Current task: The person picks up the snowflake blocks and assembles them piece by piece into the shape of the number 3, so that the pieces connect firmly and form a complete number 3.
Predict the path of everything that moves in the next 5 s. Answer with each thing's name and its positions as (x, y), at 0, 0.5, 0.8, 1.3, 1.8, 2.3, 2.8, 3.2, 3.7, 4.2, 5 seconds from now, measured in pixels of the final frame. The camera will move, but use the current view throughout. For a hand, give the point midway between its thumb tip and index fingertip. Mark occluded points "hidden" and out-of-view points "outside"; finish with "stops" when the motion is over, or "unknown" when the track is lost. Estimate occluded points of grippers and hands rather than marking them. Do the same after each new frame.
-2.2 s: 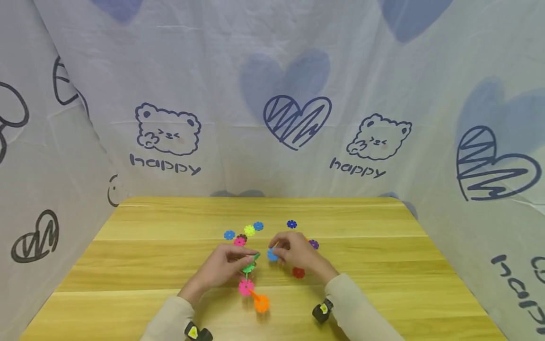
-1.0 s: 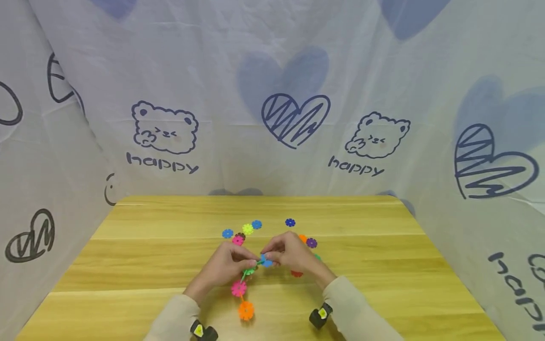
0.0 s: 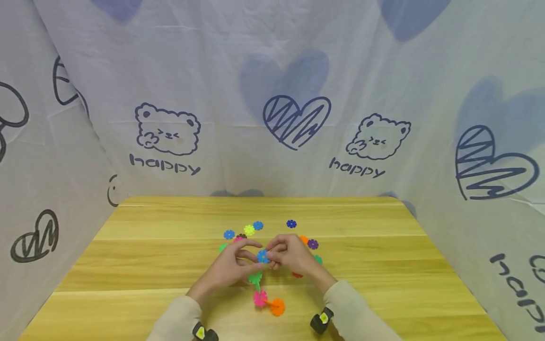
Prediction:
red snowflake block: (297, 275) (297, 275) (298, 272) (295, 270) (288, 263) (277, 256) (269, 253) (269, 254) stops
right hand: (265, 249) (288, 260) (295, 268) (290, 263) (282, 253) (276, 249) (269, 249) (269, 250) (270, 252) stops

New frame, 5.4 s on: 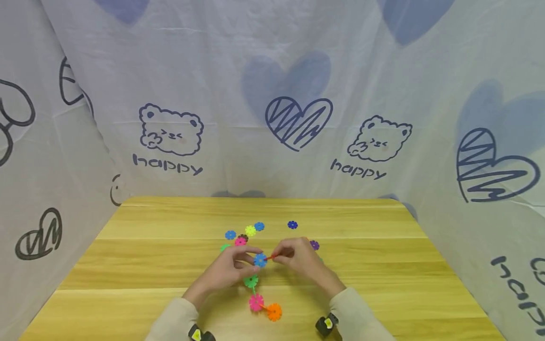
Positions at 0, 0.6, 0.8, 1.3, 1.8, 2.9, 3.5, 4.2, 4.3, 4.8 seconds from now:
chain of orange, pink and green snowflake blocks: (256, 299) (261, 306) (261, 305) (263, 305) (264, 306) (253, 305) (247, 305) stops
light blue snowflake block: (260, 260) (258, 270) (257, 271) (253, 272) (254, 273) (253, 270) stops
red snowflake block: (271, 257) (267, 258) (264, 258) (259, 258) stops
dark blue snowflake block: (284, 246) (284, 246) (284, 246) (284, 246) (284, 248) (273, 256) (272, 259) stops
right hand: (270, 254) (268, 255) (272, 248) (281, 241) (278, 244) (271, 249) (268, 250) stops

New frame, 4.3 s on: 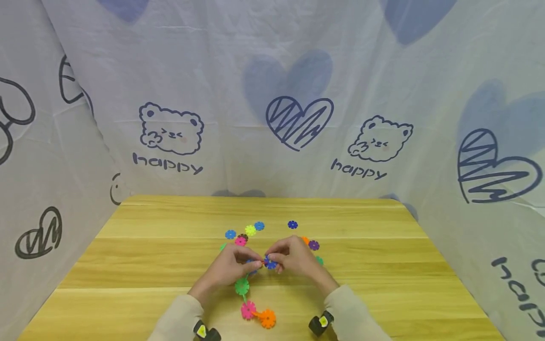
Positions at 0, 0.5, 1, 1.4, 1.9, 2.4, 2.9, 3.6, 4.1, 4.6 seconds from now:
chain of orange, pink and green snowflake blocks: (248, 307) (246, 307) (245, 308) (262, 315) (262, 312) (262, 312) (263, 313) (264, 317) stops
light blue snowflake block: (252, 270) (250, 269) (249, 272) (250, 280) (246, 280) (245, 280) (246, 280) (247, 284) (249, 287) (250, 283)
dark blue snowflake block: (271, 262) (269, 261) (266, 260) (264, 262) (259, 261) (258, 261) (258, 262) (260, 265) stops
teal green snowflake block: (319, 260) (319, 260) (319, 260) (319, 260) (319, 260) (319, 260) (316, 260) (311, 263) (289, 268) (277, 263)
right hand: (266, 252) (265, 252) (267, 251) (266, 251) (289, 239) (308, 250) (311, 256) (306, 258) (284, 259) (274, 258)

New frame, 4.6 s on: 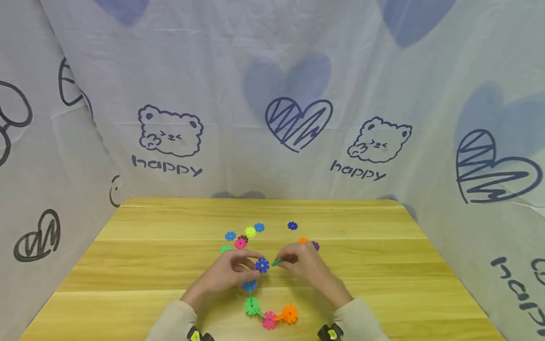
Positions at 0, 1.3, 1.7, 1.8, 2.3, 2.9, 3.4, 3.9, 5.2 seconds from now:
right hand: (274, 259) (272, 265) (272, 266) (273, 266) (273, 266) (272, 261) (270, 261) (271, 258) (281, 249)

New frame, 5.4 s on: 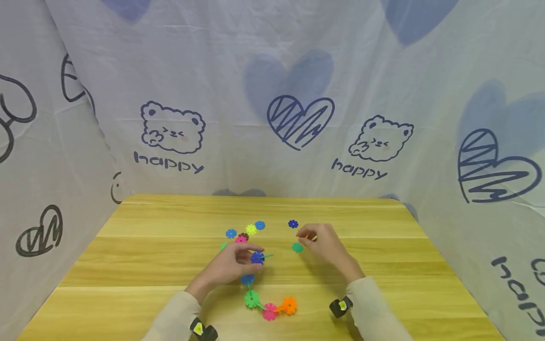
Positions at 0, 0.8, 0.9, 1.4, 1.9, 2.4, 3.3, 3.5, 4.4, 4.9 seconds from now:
chain of orange, pink and green snowflake blocks: (267, 310) (263, 309) (263, 309) (261, 307) stops
teal green snowflake block: (297, 247) (296, 247) (297, 246) (289, 249) (281, 254) (280, 255) (277, 256) (276, 257) (275, 257) (275, 252)
right hand: (293, 237) (291, 244) (290, 245) (284, 244) (278, 246) (276, 247) (274, 249) (273, 250) (272, 250) (273, 246)

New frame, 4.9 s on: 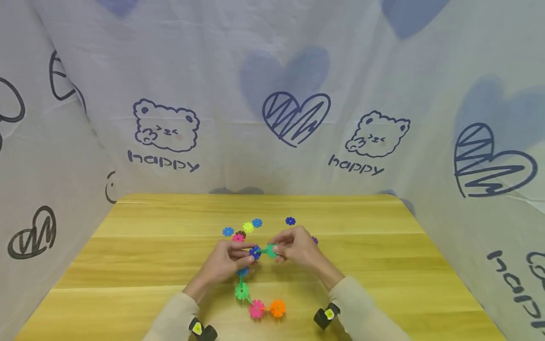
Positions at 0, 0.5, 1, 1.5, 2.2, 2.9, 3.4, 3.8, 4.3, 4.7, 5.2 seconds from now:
chain of orange, pink and green snowflake blocks: (255, 306) (251, 307) (254, 305) (255, 306) (253, 305) (249, 308) (238, 302) (227, 295) (222, 290) (218, 291) (216, 289)
light blue snowflake block: (243, 272) (242, 272) (244, 271) (244, 270) (242, 271) (241, 273) (235, 266) (233, 252) stops
teal green snowflake block: (264, 251) (265, 252) (265, 252) (263, 250) (264, 250) (263, 252) (260, 253) (261, 259) (259, 260) stops
teal green snowflake block: (272, 250) (273, 251) (274, 252) (271, 249) (274, 250) (271, 252) (269, 256) (268, 264) (265, 268) (264, 268) (263, 272)
right hand: (270, 244) (272, 244) (272, 244) (268, 242) (270, 243) (268, 244) (267, 249) (267, 256) (266, 259) (284, 239) (303, 235)

